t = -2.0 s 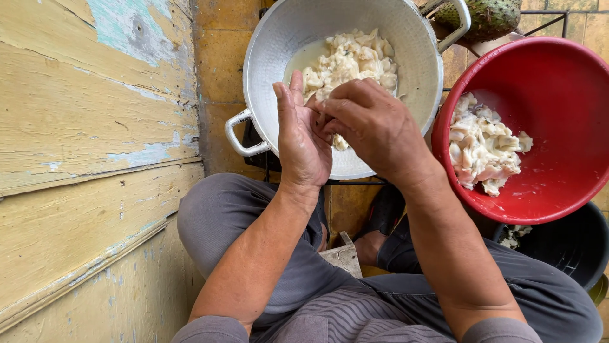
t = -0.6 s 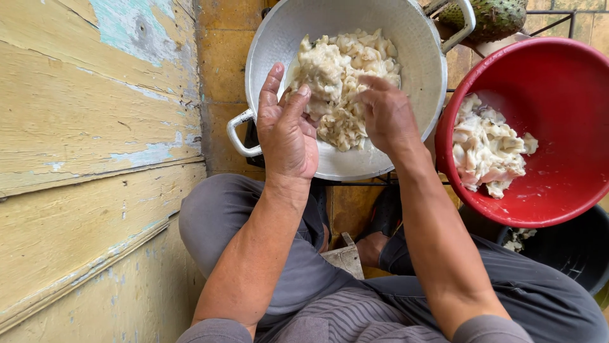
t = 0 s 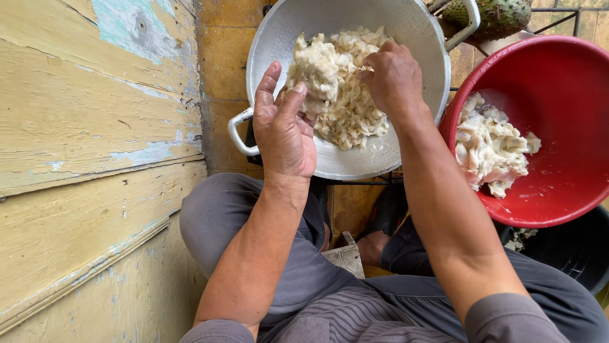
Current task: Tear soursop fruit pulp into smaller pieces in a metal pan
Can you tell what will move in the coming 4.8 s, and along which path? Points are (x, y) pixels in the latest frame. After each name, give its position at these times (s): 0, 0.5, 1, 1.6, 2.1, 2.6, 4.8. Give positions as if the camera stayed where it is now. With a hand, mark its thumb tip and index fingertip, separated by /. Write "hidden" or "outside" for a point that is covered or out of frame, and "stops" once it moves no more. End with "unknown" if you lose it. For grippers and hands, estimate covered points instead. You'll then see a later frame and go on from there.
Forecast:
fibrous soursop pulp piece with core: (316, 69) (314, 70) (343, 85) (487, 95) outside hidden hidden
left hand: (300, 93)/(278, 63) (298, 92)/(276, 63) (307, 90)/(302, 64) (254, 89)/(318, 61) (269, 91)/(334, 64) (286, 100)/(372, 69) (256, 106)/(329, 76)
right hand: (360, 73)/(366, 60) (380, 54)/(380, 52) (396, 58)/(369, 78) (526, 105)/(524, 102) outside outside outside

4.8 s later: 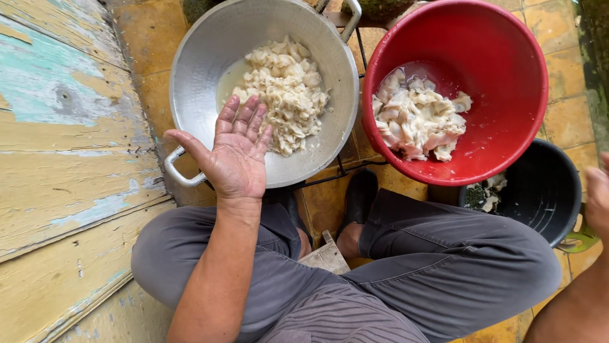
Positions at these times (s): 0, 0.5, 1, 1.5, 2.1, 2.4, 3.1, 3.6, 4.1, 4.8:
large white soursop pulp chunk: hidden hidden hidden (437, 115) (433, 113) (448, 107) (344, 109) (246, 120) (258, 114) (250, 114)
left hand: (171, 143)/(240, 96) (181, 137)/(240, 97) (185, 134)/(243, 99) (186, 133)/(243, 100) (191, 126)/(243, 101) (194, 126)/(246, 102) (292, 134)/(329, 115) (237, 120)/(240, 111) (247, 115)/(246, 107) (237, 115)/(236, 105)
right hand: (595, 171)/(604, 158) (438, 136)/(427, 108) (462, 143)/(444, 116) (440, 153)/(440, 117) (441, 135)/(441, 113) (452, 126)/(462, 103) (334, 103)/(347, 90) (261, 142)/(255, 109) (285, 117)/(283, 109) (285, 115)/(282, 117)

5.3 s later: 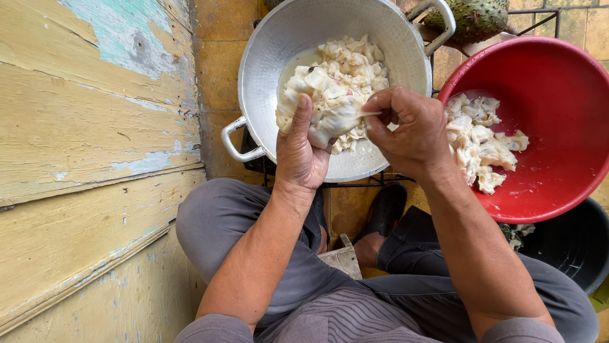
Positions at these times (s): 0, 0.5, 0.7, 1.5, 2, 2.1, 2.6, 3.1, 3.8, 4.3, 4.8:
large white soursop pulp chunk: (320, 102) (298, 98) (301, 100) (315, 100) (316, 102) (315, 101) (309, 100) (294, 97) (314, 98) stops
left hand: (303, 100)/(304, 89) (275, 93)/(283, 86) (272, 92)/(287, 90) (302, 98)/(306, 96) (294, 96)/(299, 93) (293, 94)/(300, 91) (284, 92)/(294, 89) (265, 95)/(279, 92) (298, 103)/(305, 96) (296, 98)/(301, 96) (290, 95)/(297, 91)
right hand: (374, 115)/(370, 113) (386, 111)/(382, 104) (381, 113)/(384, 106) (346, 121)/(348, 115) (358, 120)/(356, 113) (357, 120)/(358, 114) (358, 114)/(359, 112) (373, 100)/(376, 98) (345, 120)/(348, 104) (356, 116)/(353, 109) (367, 111)/(361, 104)

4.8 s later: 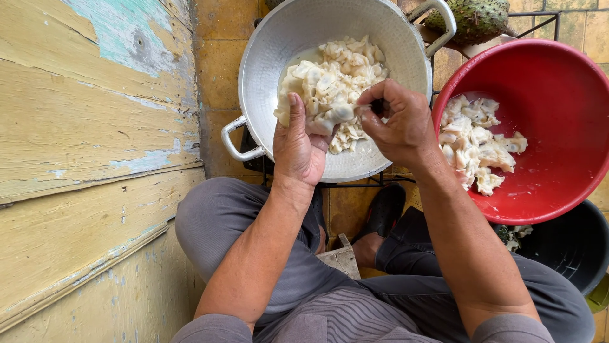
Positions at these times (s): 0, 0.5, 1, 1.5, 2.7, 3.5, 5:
large white soursop pulp chunk: (315, 96) (316, 96) (318, 97) (316, 97) (299, 91) (311, 94) (311, 95)
left hand: (291, 94)/(298, 90) (299, 92)/(302, 89) (298, 90)/(301, 91) (298, 95)/(299, 93) (288, 94)/(286, 89) (308, 98)/(294, 84) (320, 105)/(300, 92)
right hand: (368, 111)/(362, 104) (362, 115)/(357, 102) (361, 111)/(352, 102) (362, 108)/(360, 108) (355, 111)/(349, 108) (348, 118)/(344, 112) (359, 108)/(358, 112)

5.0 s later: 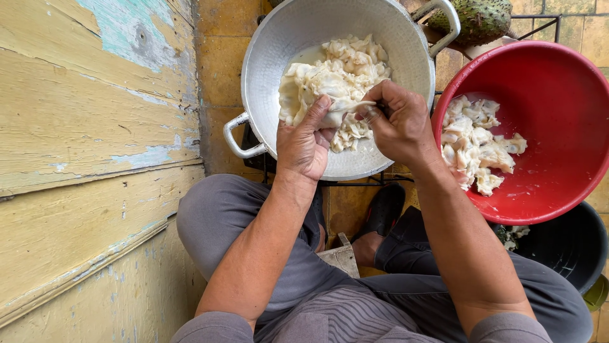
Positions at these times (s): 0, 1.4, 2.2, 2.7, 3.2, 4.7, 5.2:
left hand: (324, 103)/(303, 90) (328, 105)/(306, 89) (338, 111)/(309, 87) (331, 107)/(305, 87) (318, 101)/(294, 85) stops
right hand: (363, 107)/(363, 111) (344, 114)/(342, 108) (349, 103)/(352, 104) (352, 101)/(350, 104) (364, 104)/(360, 104) (358, 119)/(353, 112) (359, 109)/(357, 112)

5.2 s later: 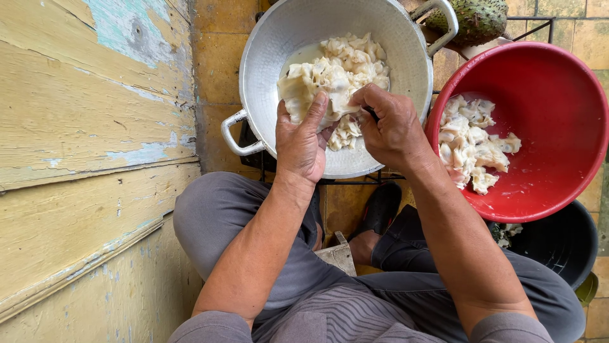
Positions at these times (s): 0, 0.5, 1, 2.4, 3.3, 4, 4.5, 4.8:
large white soursop pulp chunk: (313, 91) (307, 86) (303, 87) (315, 89) (317, 92) (298, 85) (302, 93) (317, 96)
left hand: (322, 98)/(302, 90) (308, 91)/(293, 86) (319, 100)/(292, 86) (326, 105)/(304, 92) (323, 105)/(303, 91) (308, 94)/(287, 80) (315, 92)/(295, 83) (324, 102)/(308, 92)
right hand: (359, 108)/(356, 111) (377, 111)/(371, 106) (349, 109)/(349, 106) (336, 116)/(346, 102) (351, 108)/(352, 112) (357, 109)/(362, 110) (371, 99)/(359, 102) (340, 114)/(348, 93)

